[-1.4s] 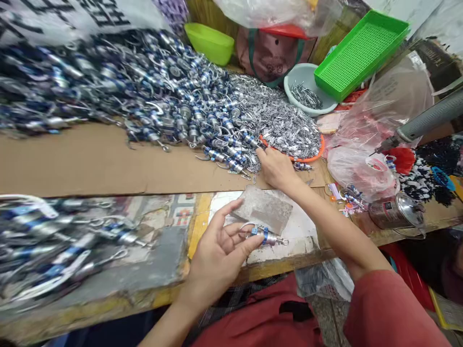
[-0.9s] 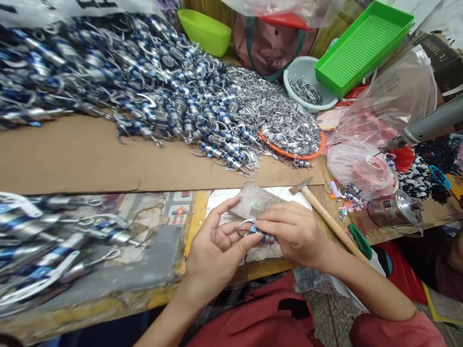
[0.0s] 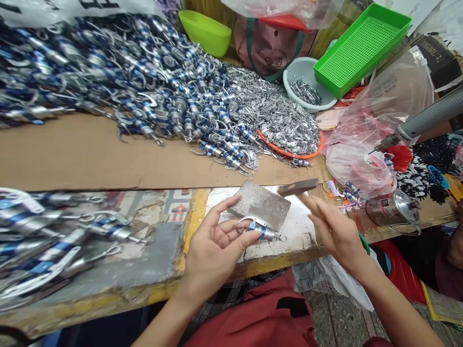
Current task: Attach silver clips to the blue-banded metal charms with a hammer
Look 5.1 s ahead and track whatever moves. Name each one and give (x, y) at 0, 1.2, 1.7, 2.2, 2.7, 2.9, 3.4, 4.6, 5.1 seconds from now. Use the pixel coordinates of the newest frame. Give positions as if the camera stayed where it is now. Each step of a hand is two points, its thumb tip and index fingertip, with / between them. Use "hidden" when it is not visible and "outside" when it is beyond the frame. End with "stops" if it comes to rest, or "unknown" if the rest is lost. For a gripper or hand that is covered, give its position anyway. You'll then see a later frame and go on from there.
wooden-handled hammer: (313, 203) hidden hidden (332, 224) stops
blue-banded metal charm: (262, 230) (264, 228) (266, 227) (264, 233) (267, 238) (267, 234) (269, 237) (262, 230) (260, 232)
left hand: (261, 229)/(238, 198) (258, 226)/(261, 226) (259, 230)/(261, 213) (262, 237)/(266, 210) (260, 240)/(266, 236) (259, 240)/(264, 239) (264, 244)/(267, 237) (267, 233)/(248, 195) (265, 234)/(246, 195)
right hand: (312, 218)/(307, 201) (256, 165)/(250, 169) (276, 185)/(271, 190) (272, 227)/(268, 237) (273, 243)/(274, 230) (284, 253)/(270, 255) (281, 242)/(268, 245) (276, 222)/(263, 228) (262, 215)/(246, 220)

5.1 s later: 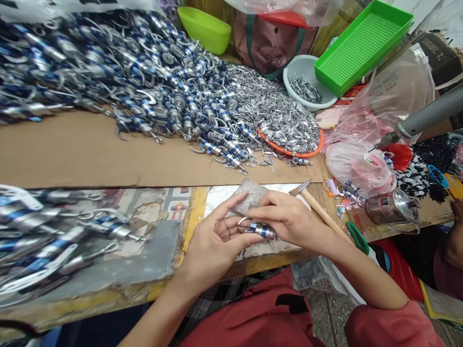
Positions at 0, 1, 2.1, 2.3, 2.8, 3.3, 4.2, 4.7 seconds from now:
wooden-handled hammer: (326, 217) (308, 231) (333, 225) stops
blue-banded metal charm: (260, 229) (263, 230) (255, 221) (257, 222) (264, 230) stops
left hand: (265, 232)/(246, 193) (266, 231)/(243, 189) (255, 227)/(255, 198) (257, 229)/(266, 212) (257, 231)/(266, 234) (264, 239)/(254, 209) (268, 236)/(250, 199) (267, 234)/(249, 198)
right hand: (263, 213)/(246, 218) (309, 237)/(290, 216) (261, 226)/(257, 231) (259, 227)/(257, 230) (278, 244)/(266, 242) (274, 189)/(268, 191) (280, 222)/(268, 227) (293, 206)/(282, 204)

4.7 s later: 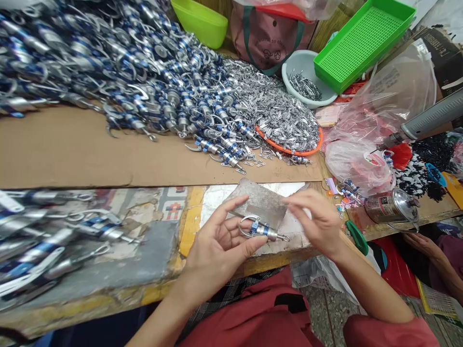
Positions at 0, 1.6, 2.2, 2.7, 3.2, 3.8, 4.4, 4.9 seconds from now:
blue-banded metal charm: (229, 159) (229, 159) (234, 159) (257, 218) (248, 216) (253, 222) (264, 235) (264, 231)
right hand: (292, 206)/(281, 204) (250, 156)/(248, 160) (261, 167)/(256, 171) (268, 166)/(261, 168) (254, 212)/(251, 214) (271, 242)/(248, 238) (261, 214)/(254, 216) unknown

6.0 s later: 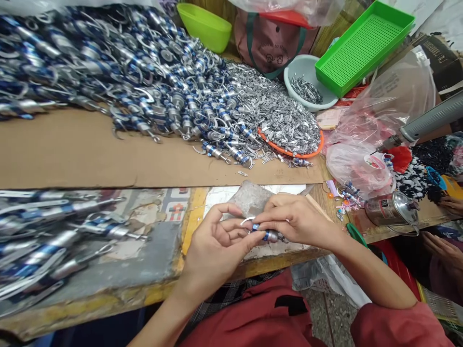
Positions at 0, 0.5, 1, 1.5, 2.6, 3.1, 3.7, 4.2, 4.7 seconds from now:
wooden-handled hammer: (326, 216) (326, 216) (310, 236) (324, 215) (339, 229) stops
blue-banded metal charm: (265, 233) (266, 233) (267, 234) (267, 233) (256, 221) (265, 230) (269, 235) (267, 234) (264, 232)
left hand: (266, 231)/(239, 215) (266, 232)/(239, 215) (266, 231)/(237, 215) (263, 234)/(259, 228) (258, 227)/(261, 207) (255, 231)/(265, 234) (269, 239)/(259, 215) (267, 234)/(242, 220) (266, 235)/(242, 222)
right hand: (261, 224)/(255, 226) (316, 213)/(318, 201) (318, 240)/(294, 222) (319, 212)/(315, 200) (258, 224)/(260, 231) (285, 250)/(268, 243) (278, 202)/(270, 201) (275, 179)/(269, 178) (275, 234)/(264, 233)

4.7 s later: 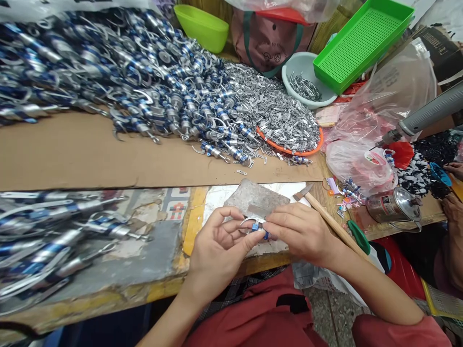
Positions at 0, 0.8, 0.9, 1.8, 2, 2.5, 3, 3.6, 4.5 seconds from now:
wooden-handled hammer: (330, 222) (315, 220) (310, 226) (299, 201) (297, 196) stops
left hand: (264, 232)/(241, 220) (263, 231)/(235, 221) (263, 230)/(234, 222) (259, 226)/(262, 226) (257, 228)/(263, 224) (255, 230)/(263, 229) (261, 231)/(267, 207) (264, 234)/(270, 234) (265, 233)/(239, 216)
right hand: (273, 232)/(263, 230) (314, 236)/(293, 216) (310, 239)/(285, 217) (270, 161)/(263, 162) (274, 158)/(269, 156) (274, 161)/(266, 160) (266, 231)/(262, 232) (282, 243)/(270, 242) (267, 160)/(259, 155)

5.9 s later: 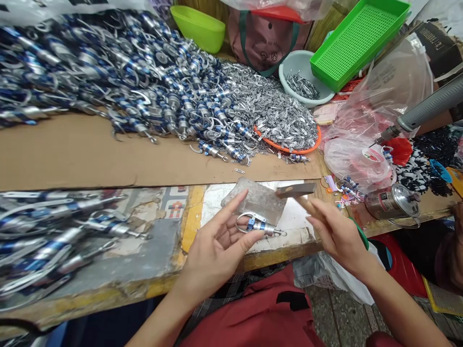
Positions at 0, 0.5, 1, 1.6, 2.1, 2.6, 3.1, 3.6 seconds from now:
wooden-handled hammer: (310, 206) (304, 226) hidden hidden (334, 219) stops
blue-banded metal charm: (261, 227) (260, 226) hidden hidden (147, 204) stops
blue-banded metal charm: (210, 149) (210, 149) (210, 149) (209, 160) (256, 215) (246, 216) (256, 221) (258, 233)
right hand: (312, 220)/(305, 202) (310, 234)/(292, 213) (294, 179)/(287, 172) (268, 163)/(257, 163) (269, 180)/(267, 164) (252, 214)/(254, 196) (272, 231)/(257, 234) (270, 237)/(258, 238)

